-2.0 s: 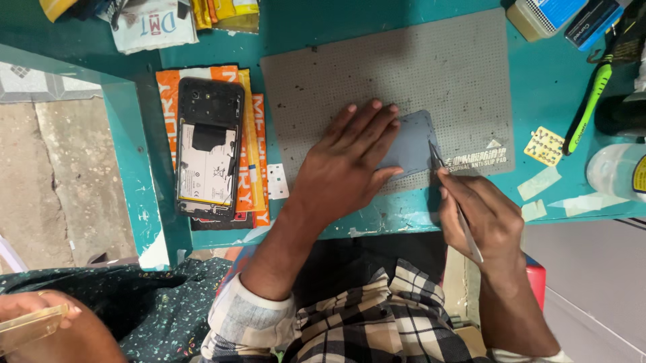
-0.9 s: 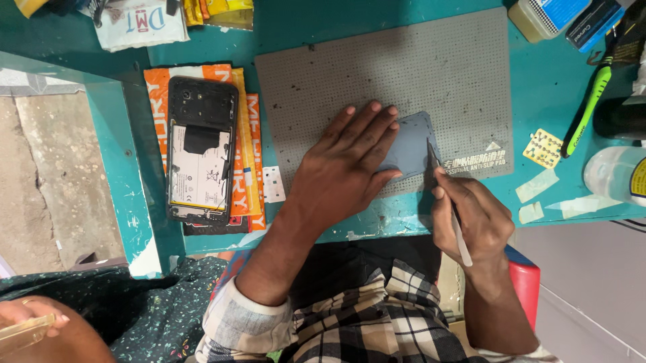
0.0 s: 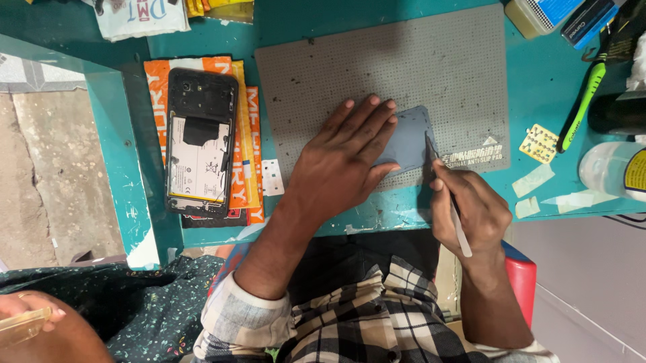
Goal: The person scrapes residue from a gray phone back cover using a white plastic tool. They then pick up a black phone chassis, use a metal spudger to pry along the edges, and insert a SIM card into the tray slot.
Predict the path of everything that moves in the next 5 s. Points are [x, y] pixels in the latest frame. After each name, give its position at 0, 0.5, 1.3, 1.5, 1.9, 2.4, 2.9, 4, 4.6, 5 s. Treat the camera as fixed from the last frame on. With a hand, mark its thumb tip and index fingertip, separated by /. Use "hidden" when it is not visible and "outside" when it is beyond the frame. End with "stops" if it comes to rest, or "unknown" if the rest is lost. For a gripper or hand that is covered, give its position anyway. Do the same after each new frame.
silver-white tweezers: [450, 199] [453, 202] [456, 198] [452, 194] [452, 180] [462, 185] [459, 180] [466, 179] [466, 175] [460, 168]
right hand: [443, 176]/[440, 160] [447, 177]/[444, 163] [450, 176]/[446, 159] [445, 174]/[442, 157] [440, 159]/[437, 142] [449, 163]/[446, 149] [446, 158]/[444, 142] [452, 154]/[445, 142] [449, 152]/[447, 139] [442, 151]/[441, 133]

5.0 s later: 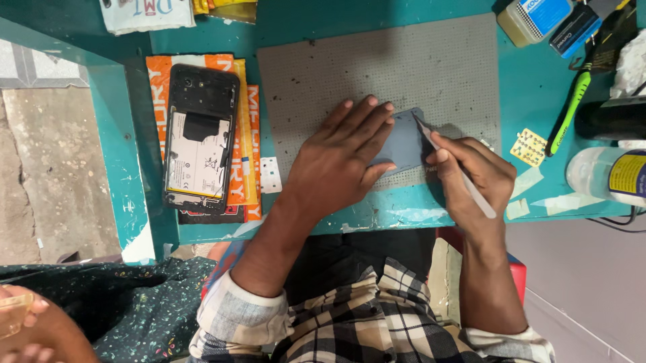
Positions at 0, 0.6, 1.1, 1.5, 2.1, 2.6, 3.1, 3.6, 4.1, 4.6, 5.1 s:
silver-white tweezers: [455, 167] [457, 179] [467, 187] [457, 186] [452, 182] [458, 176] [456, 181] [451, 173] [446, 195] [473, 181] [475, 162]
left hand: [393, 171]/[387, 123] [398, 176]/[399, 142] [382, 156]/[378, 154] [389, 164]/[382, 132] [387, 166]/[382, 132] [387, 165]/[380, 133] [388, 167]/[381, 133] [387, 166]/[381, 134] [382, 160]/[386, 141] [367, 144]/[381, 144] [340, 136]/[363, 109]
right hand: [438, 150]/[437, 133] [468, 173]/[447, 162] [462, 174]/[452, 159] [448, 171]/[446, 151] [442, 164]/[437, 148] [447, 155]/[443, 140] [446, 162]/[440, 147] [438, 156]/[434, 139] [440, 183]/[429, 168] [476, 172]/[460, 157] [458, 148]/[458, 132]

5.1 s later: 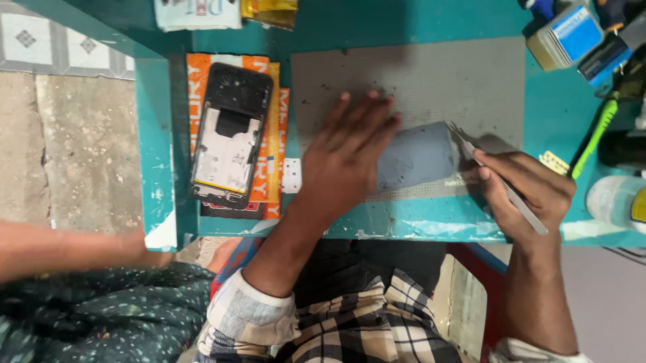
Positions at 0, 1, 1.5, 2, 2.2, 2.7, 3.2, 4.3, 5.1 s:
gray phone back cover: [393, 161] [383, 179] [390, 167] [395, 164] [407, 159] [386, 148] [374, 143] [368, 141] [364, 143]
silver-white tweezers: [499, 178] [459, 191] [461, 185] [467, 202] [466, 197] [417, 237] [468, 217] [448, 232] [444, 226]
left hand: [367, 143]/[393, 119] [333, 197]/[350, 177] [351, 197]/[361, 163] [368, 196]/[371, 163] [400, 199]/[399, 161] [396, 179]/[400, 141] [356, 175]/[381, 137] [374, 172]/[378, 138] [368, 173]/[377, 139]
right hand: [482, 164]/[484, 149] [437, 200]/[441, 183] [443, 190]/[443, 180] [454, 193]/[443, 186] [445, 194]/[446, 187] [399, 241]/[403, 226] [449, 206]/[456, 182] [441, 213]/[433, 202] [433, 207]/[425, 194]

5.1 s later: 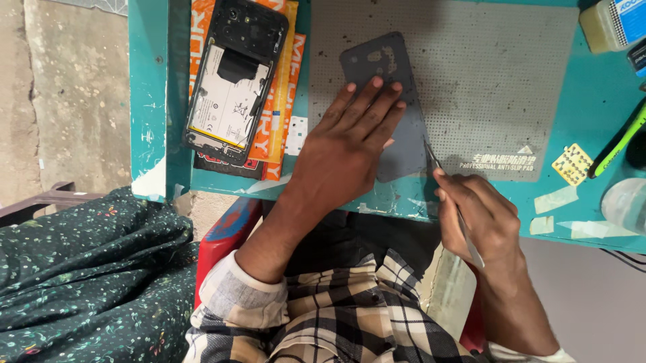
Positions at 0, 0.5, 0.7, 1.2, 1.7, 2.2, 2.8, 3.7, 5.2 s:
silver-white tweezers: [455, 208] [470, 196] [468, 199] [491, 208] [492, 207] [481, 211] [461, 203] [444, 184] [455, 170]
left hand: [381, 142]/[397, 105] [388, 141]/[403, 103] [391, 140]/[403, 104] [417, 146]/[419, 132] [416, 134]/[414, 125] [428, 130]/[415, 120] [359, 83]/[356, 53] [394, 126]/[387, 85] [395, 126]/[390, 85]
right hand: [446, 186]/[441, 171] [458, 175]/[457, 158] [457, 177]/[456, 163] [481, 187]/[478, 174] [482, 189]/[478, 171] [469, 185]/[469, 173] [453, 179]/[449, 166] [439, 162]/[434, 149] [441, 145]/[437, 131]

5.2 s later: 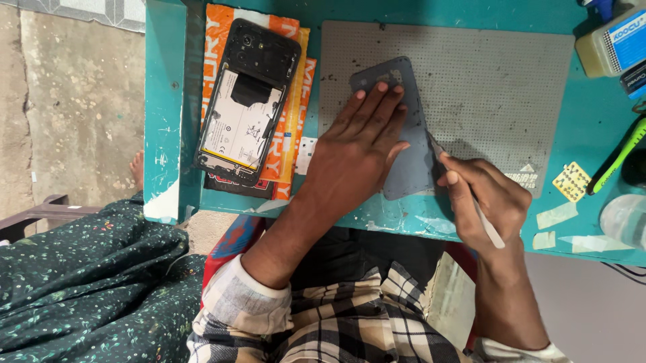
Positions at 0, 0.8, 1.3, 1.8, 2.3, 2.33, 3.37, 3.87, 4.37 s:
silver-white tweezers: [465, 192] [469, 201] [465, 199] [468, 202] [467, 198] [467, 197] [504, 199] stops
left hand: [405, 148]/[400, 109] [405, 147]/[398, 110] [402, 148]/[398, 112] [404, 147]/[398, 109] [410, 153]/[413, 127] [413, 155]/[415, 129] [419, 151]/[422, 138] [425, 145]/[426, 133] [435, 160]/[428, 147]
right hand: [451, 167]/[446, 154] [456, 179]/[449, 167] [452, 177]/[445, 164] [455, 179]/[448, 166] [452, 176]/[447, 163] [454, 176]/[449, 163] [496, 176]/[486, 164] stops

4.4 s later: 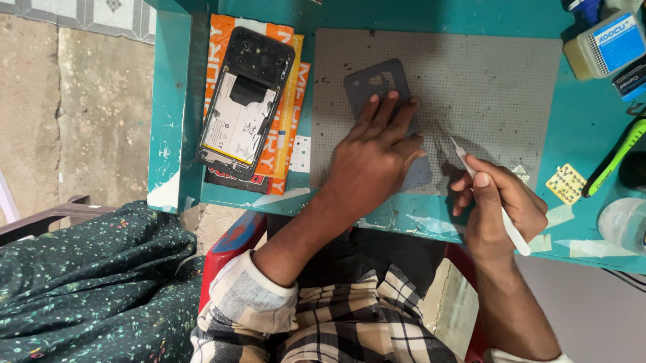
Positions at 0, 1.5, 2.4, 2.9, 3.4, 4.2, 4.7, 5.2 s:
silver-white tweezers: [488, 194] [449, 202] [449, 193] [453, 199] [450, 196] [452, 195] [481, 191] [483, 191]
left hand: [421, 157]/[413, 145] [388, 142]/[411, 117] [386, 144]/[410, 115] [388, 140]/[411, 117] [388, 143]/[410, 119] [413, 145]/[417, 122] [406, 145]/[403, 137] [414, 132]/[405, 126]
right hand: [481, 172]/[470, 160] [440, 179]/[434, 170] [439, 170]/[434, 158] [443, 176]/[435, 164] [439, 173]/[433, 161] [442, 172]/[438, 161] [475, 170]/[466, 158] [476, 170]/[467, 158]

